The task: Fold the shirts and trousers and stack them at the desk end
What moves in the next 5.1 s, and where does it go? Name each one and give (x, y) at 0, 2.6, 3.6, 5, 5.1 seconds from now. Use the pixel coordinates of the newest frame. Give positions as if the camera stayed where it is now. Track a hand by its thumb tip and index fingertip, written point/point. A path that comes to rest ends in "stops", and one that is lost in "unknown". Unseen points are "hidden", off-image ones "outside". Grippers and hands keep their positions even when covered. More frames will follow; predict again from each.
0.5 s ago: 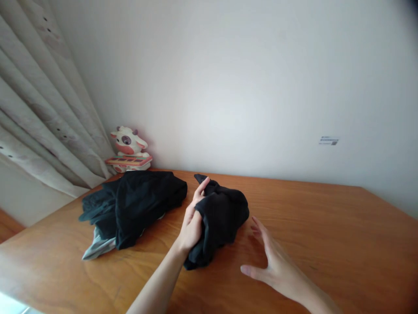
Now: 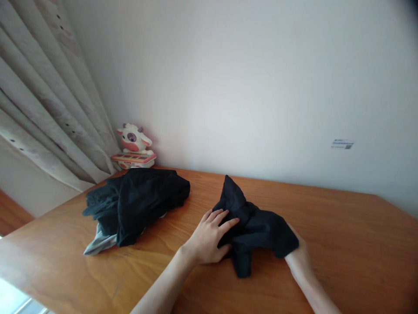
black T-shirt with pink and white print: (251, 225) (147, 193) stops
left hand: (230, 247)/(239, 220) (177, 212)/(194, 198) (231, 231)/(234, 221) stops
right hand: (274, 228)/(273, 223) (254, 238)/(253, 236) (258, 234)/(257, 223) stops

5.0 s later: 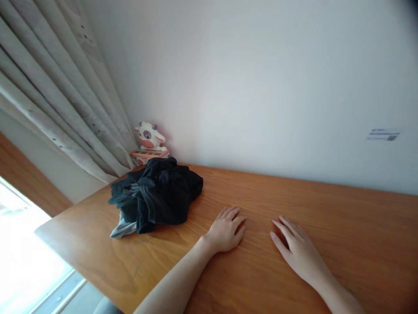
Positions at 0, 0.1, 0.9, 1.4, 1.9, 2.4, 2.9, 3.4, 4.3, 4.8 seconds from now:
black T-shirt with pink and white print: (162, 188) (162, 188) (162, 188) (173, 186) (228, 215) (268, 228) (260, 221) (266, 209) (273, 215) (278, 216)
left hand: (244, 229)/(247, 219) (245, 230)/(247, 219) (176, 187)/(164, 176) (198, 201)/(206, 205) (266, 264)/(275, 260) (243, 243)/(238, 208) (215, 192)/(216, 200) (195, 188)/(205, 190) (199, 188)/(200, 187) (232, 214)/(225, 200)
right hand: (273, 234)/(272, 223) (273, 235)/(273, 223) (273, 238)/(271, 226) (271, 239)/(270, 232) (269, 242)/(265, 227) (305, 224)/(300, 213) (288, 225)/(294, 217) (341, 223)/(321, 216) (332, 223)/(357, 217) (272, 237)/(272, 225)

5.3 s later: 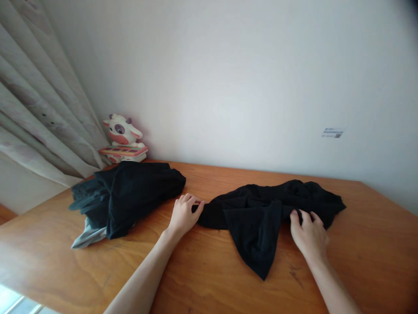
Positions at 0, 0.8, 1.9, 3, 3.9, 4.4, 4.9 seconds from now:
black T-shirt with pink and white print: (268, 214) (245, 237) (244, 227) (255, 217) (241, 241) (241, 241) (235, 243)
left hand: (202, 202)/(202, 205) (220, 225)/(217, 220) (201, 194)/(198, 195) (178, 186)/(180, 182) unknown
right hand: (294, 211)/(294, 211) (279, 213)/(276, 212) (276, 212)/(284, 206) (330, 202)/(325, 210) (328, 244)/(332, 229) (279, 235)/(278, 231) (305, 216)/(302, 216)

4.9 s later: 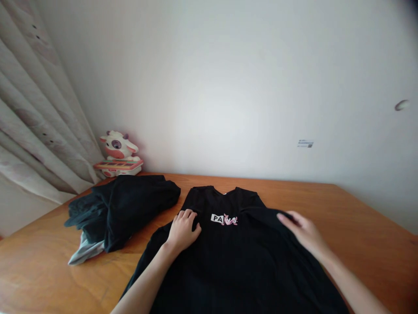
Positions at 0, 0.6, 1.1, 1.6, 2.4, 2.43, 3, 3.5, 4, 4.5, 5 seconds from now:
left hand: (197, 222)/(198, 217) (177, 204)/(179, 204) (166, 200)/(164, 195) (216, 224)/(212, 215) (212, 198)/(210, 193) (212, 199)/(210, 194) (212, 198)/(208, 192) (175, 198)/(172, 196) (183, 198)/(180, 195) (197, 213)/(184, 197) (178, 194)/(174, 197)
right hand: (285, 217)/(284, 217) (264, 226)/(266, 216) (275, 224)/(277, 218) (246, 225)/(247, 220) (253, 205)/(259, 200) (253, 205)/(258, 200) (244, 201)/(252, 195) (249, 198)/(250, 197) (218, 215)/(216, 216) (222, 215)/(220, 212) (216, 216)/(212, 212)

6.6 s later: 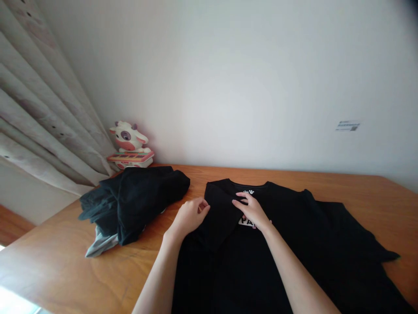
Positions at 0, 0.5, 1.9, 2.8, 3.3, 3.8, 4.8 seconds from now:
left hand: (210, 207)/(209, 212) (195, 212)/(191, 217) (234, 206)/(226, 191) (234, 205)/(226, 191) (279, 208)/(271, 200) (302, 208)/(298, 200) (227, 222)/(223, 205)
right hand: (234, 200)/(235, 194) (234, 202)/(233, 200) (289, 199)/(287, 198) (310, 240)/(305, 215) (360, 268)/(348, 243) (363, 268)/(345, 260) (303, 258)/(295, 230)

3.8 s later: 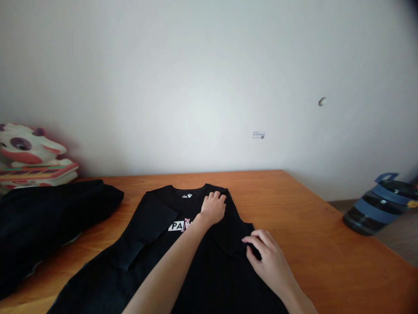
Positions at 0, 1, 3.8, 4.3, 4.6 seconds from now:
black T-shirt with pink and white print: (186, 251) (184, 255) (170, 234) (176, 244) (181, 232)
left hand: (225, 205)/(225, 199) (157, 235)/(157, 218) (55, 241)/(55, 238) (98, 245)/(101, 244) unknown
right hand: (252, 245)/(243, 242) (217, 250)/(216, 226) (261, 227)/(266, 233) (221, 276)/(224, 243) (228, 257)/(224, 249)

